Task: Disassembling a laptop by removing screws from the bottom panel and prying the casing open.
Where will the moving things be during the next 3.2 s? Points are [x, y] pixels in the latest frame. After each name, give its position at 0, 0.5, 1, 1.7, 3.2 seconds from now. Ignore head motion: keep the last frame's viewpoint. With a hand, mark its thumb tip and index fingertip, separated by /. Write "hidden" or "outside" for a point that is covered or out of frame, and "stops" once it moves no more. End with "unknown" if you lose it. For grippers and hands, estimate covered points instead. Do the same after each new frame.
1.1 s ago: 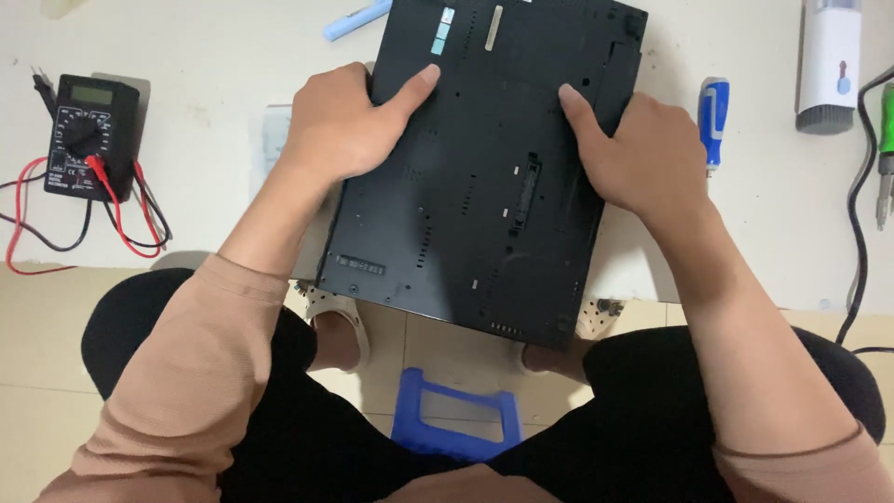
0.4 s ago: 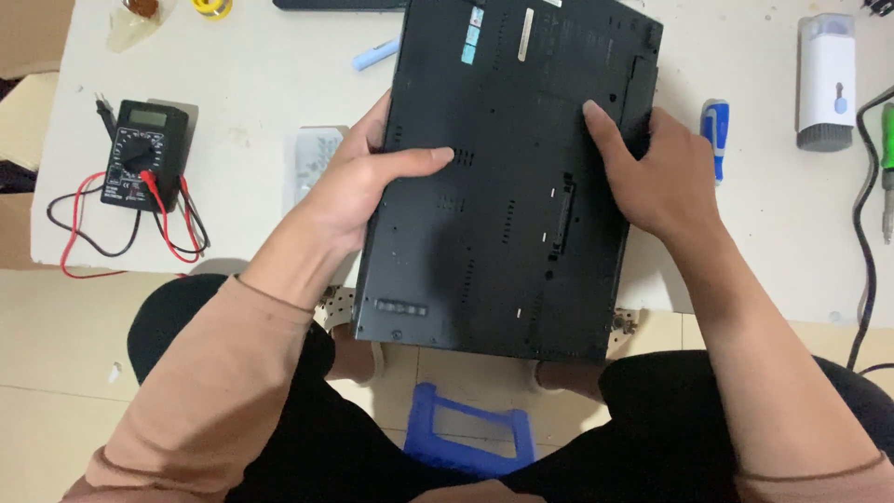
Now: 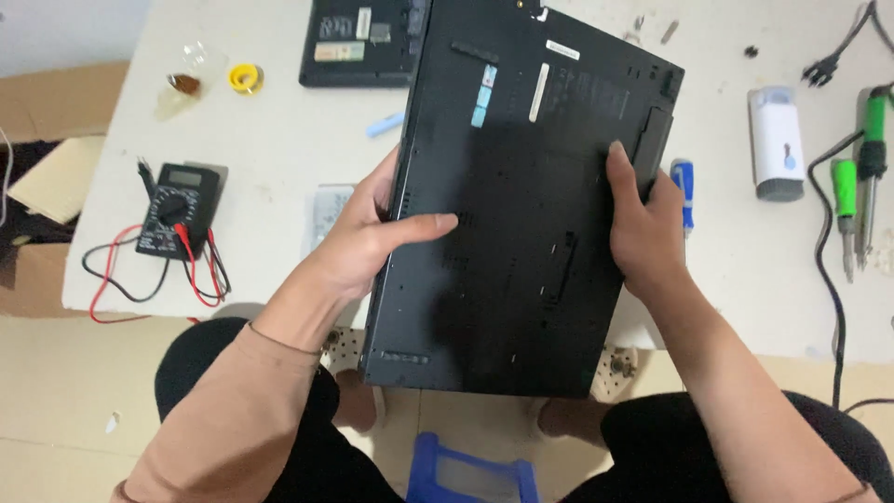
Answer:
black laptop with closed lid: [514, 203] [531, 156] [518, 112] [549, 197] [526, 230]
left hand: [454, 220]/[447, 138] [422, 211]/[415, 105] [422, 174]/[392, 72] [394, 174]/[402, 153] [416, 213]/[432, 182]
right hand: [617, 151]/[606, 180] [680, 105]/[687, 85] [654, 44]/outside [668, 197]/[673, 166] [615, 294]/[579, 262]

